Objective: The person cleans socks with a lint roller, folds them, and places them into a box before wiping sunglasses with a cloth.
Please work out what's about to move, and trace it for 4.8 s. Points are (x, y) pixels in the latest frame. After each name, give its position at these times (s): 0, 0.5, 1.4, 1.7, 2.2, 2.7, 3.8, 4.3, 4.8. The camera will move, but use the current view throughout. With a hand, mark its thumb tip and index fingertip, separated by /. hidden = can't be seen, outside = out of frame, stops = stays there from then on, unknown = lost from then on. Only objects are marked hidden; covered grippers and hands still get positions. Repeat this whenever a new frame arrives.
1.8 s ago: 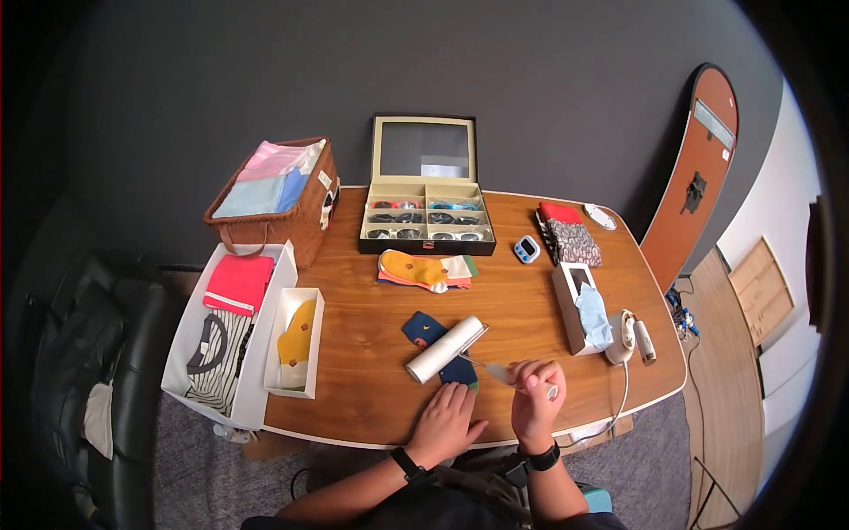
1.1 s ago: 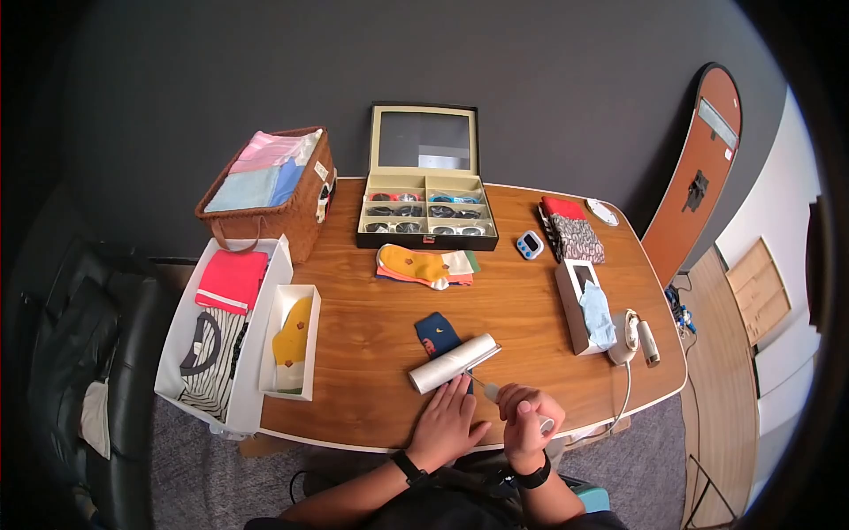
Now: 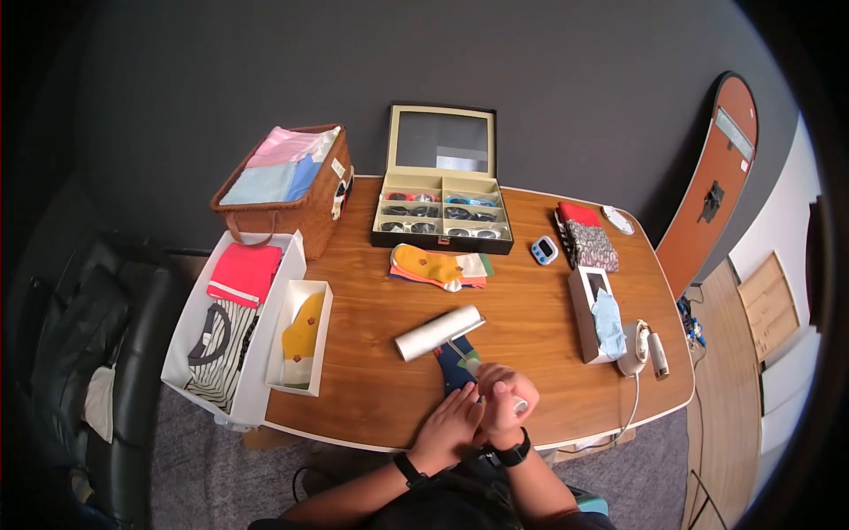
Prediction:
white lint roller: (439, 334) (436, 327) (449, 344) (444, 338) (424, 324) (433, 323) (462, 357) (462, 372) (458, 354)
right hand: (501, 382)/(497, 397) (498, 372)/(494, 389) (509, 377)/(506, 397) (502, 366)/(503, 388) (488, 354)/(487, 374) (536, 359)/(529, 373) (481, 407)/(500, 415) (502, 409)/(508, 423) (462, 407)/(475, 420)

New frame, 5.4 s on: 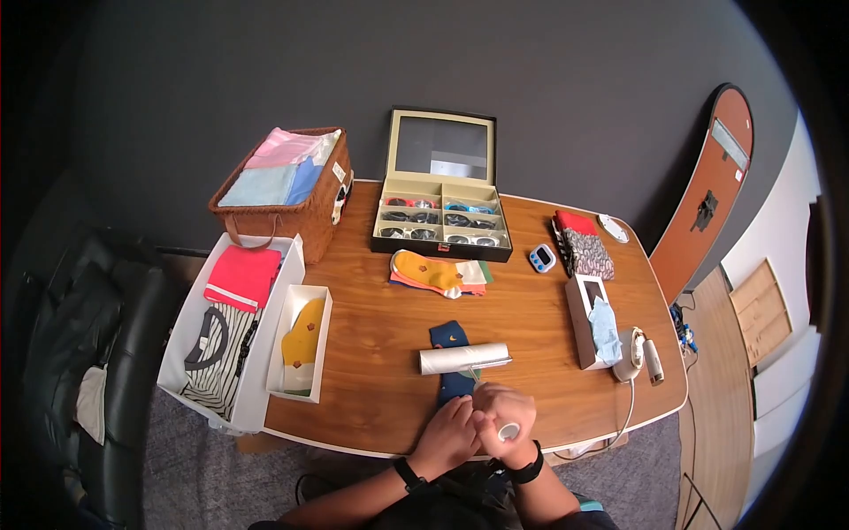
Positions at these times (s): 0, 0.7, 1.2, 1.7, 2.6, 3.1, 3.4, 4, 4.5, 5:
white lint roller: (464, 358) (458, 341) (453, 331) (450, 321) (455, 334) (460, 342) (464, 354) (479, 369) (486, 380) (495, 413)
navy sock with green heel and toe: (458, 376) (457, 368) (455, 368) (455, 366) (457, 366) (456, 371) (465, 377) (454, 383) (445, 361) (444, 371)
left hand: (486, 434)/(486, 414) (484, 426)/(480, 407) (483, 428)/(480, 409) (482, 428)/(478, 408) (484, 428)/(481, 408) (483, 428)/(484, 407) (466, 408)/(462, 383) (453, 336)/(451, 318) (424, 341)/(422, 334) (412, 343)/(414, 326)
right hand: (474, 414)/(487, 424) (488, 387)/(504, 395) (473, 377)/(490, 384) (478, 365)/(493, 375) (483, 378)/(499, 386) (485, 402)/(498, 409) (485, 421)/(499, 427) (489, 439)/(507, 444) (518, 431)/(534, 439) (525, 457)/(542, 465)

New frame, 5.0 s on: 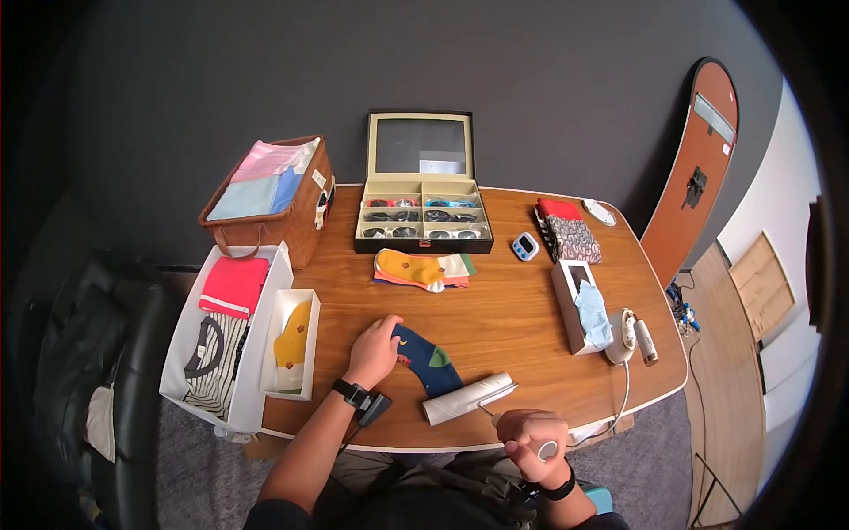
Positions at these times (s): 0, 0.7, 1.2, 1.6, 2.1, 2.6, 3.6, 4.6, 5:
white lint roller: (468, 399) (463, 392) (523, 328) (522, 277) stops
navy sock with green heel and toe: (430, 363) (423, 361) (421, 364) (421, 364) (420, 363) (421, 363) (448, 377) (427, 262) (424, 262)
left hand: (397, 338)/(397, 321) (392, 343)/(386, 324) (385, 341)/(380, 326) (385, 342)/(381, 329) (382, 340)/(376, 324) (402, 344)/(397, 320) (428, 374)/(433, 367) (391, 258)/(387, 247) (402, 265)/(395, 257)
right hand: (505, 443)/(524, 451) (505, 446)/(527, 449) (580, 345)/(585, 362) (537, 318)/(543, 327) (544, 364)/(544, 345) (427, 392)/(432, 353) (498, 354)/(477, 348) (468, 262)/(468, 249) (430, 284)/(427, 269)

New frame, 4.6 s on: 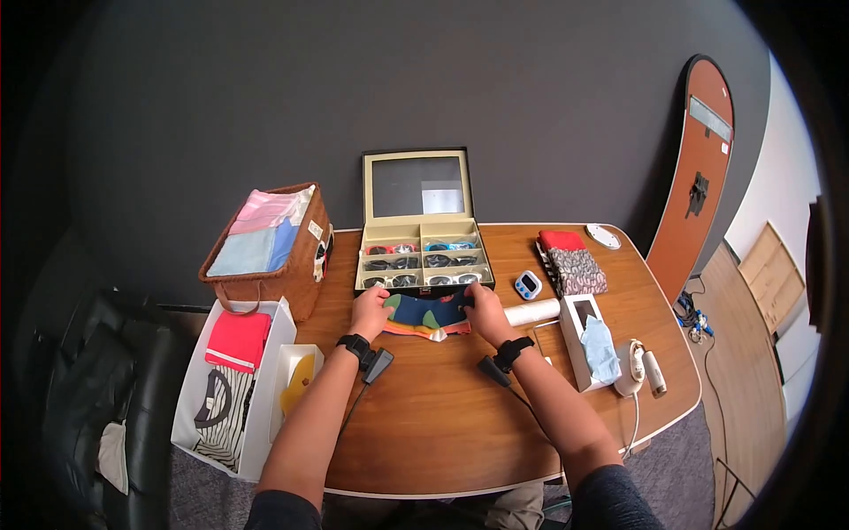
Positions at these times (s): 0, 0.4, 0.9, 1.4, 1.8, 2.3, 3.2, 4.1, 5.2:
yellow sock with cream and green cuff: (297, 384) (297, 384) (297, 384) (297, 384) (297, 384) (297, 384) (300, 382) (386, 408) (422, 423)
left hand: (392, 308)/(387, 296) (403, 315)/(395, 308) (394, 313)/(376, 315) (403, 307)/(399, 301) (416, 320)/(409, 320) (419, 329)/(407, 325) (307, 412)/(303, 401) (366, 411)/(383, 394) (437, 464)/(435, 432)
right hand: (469, 308)/(469, 295) (432, 333)/(428, 318) (434, 334)/(428, 329) (433, 332)/(427, 327) (431, 325)/(438, 312) (432, 330)/(442, 309) (486, 445)/(488, 424) (450, 465)/(453, 434) (449, 459)/(448, 431)

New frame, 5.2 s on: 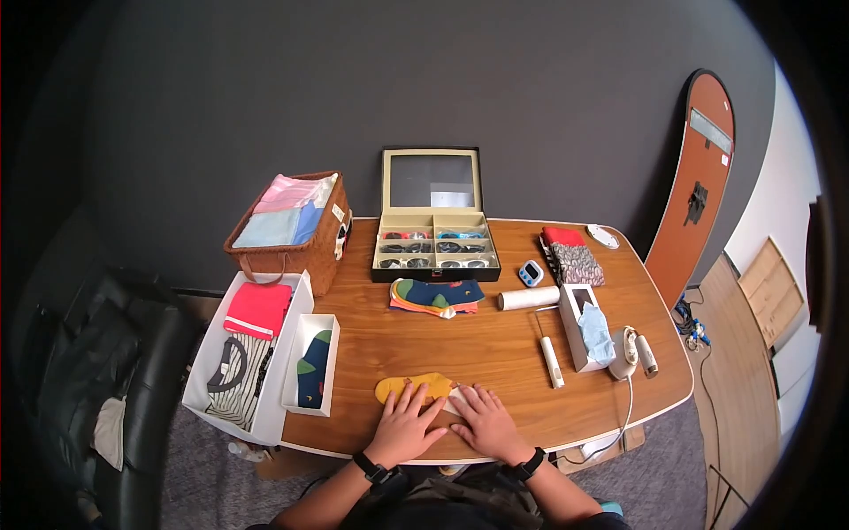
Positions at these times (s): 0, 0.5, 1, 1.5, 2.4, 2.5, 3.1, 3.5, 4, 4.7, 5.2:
white lint roller: (529, 298) (529, 298) (524, 290) (440, 375) (444, 375) (451, 376) (446, 373) (456, 374) stops
yellow sock with cream and green cuff: (431, 388) (441, 373) (441, 373) (421, 376) (422, 376) (427, 374) stops
left hand: (443, 430)/(443, 398) (413, 415)/(404, 389) (402, 400)/(399, 375) (395, 392)/(395, 380) stops
right hand: (455, 425)/(455, 397) (523, 375)/(534, 347) (557, 355)/(563, 348) (528, 401)/(522, 385) (526, 371)/(516, 369) (530, 372)/(521, 369) stops

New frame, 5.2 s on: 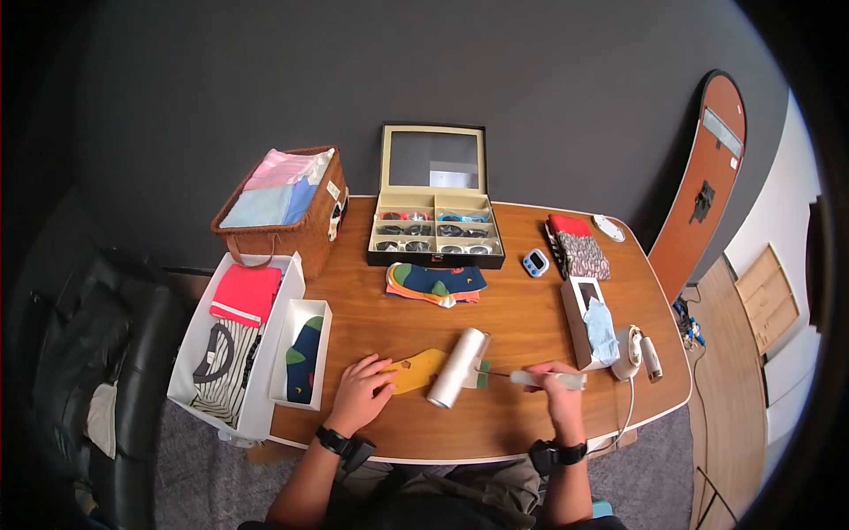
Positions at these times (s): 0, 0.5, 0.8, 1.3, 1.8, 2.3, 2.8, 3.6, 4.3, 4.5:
white lint roller: (458, 368) (471, 376) (446, 364) (448, 365) (449, 371) (432, 371) (458, 373) (423, 373) (432, 372) (431, 375)
yellow sock with cream and green cuff: (426, 367) (431, 369) (427, 369) (419, 369) (424, 371) (410, 377) (422, 376) (438, 379) (411, 374) (408, 364)
right hand: (540, 375)/(529, 373) (548, 372)/(538, 369) (530, 371)/(519, 369) (533, 370)/(522, 368) (540, 370)/(530, 368) (520, 372)/(511, 368) (544, 353)/(535, 353) (509, 341)/(498, 340) (516, 369)/(507, 366) (499, 399)/(496, 392)

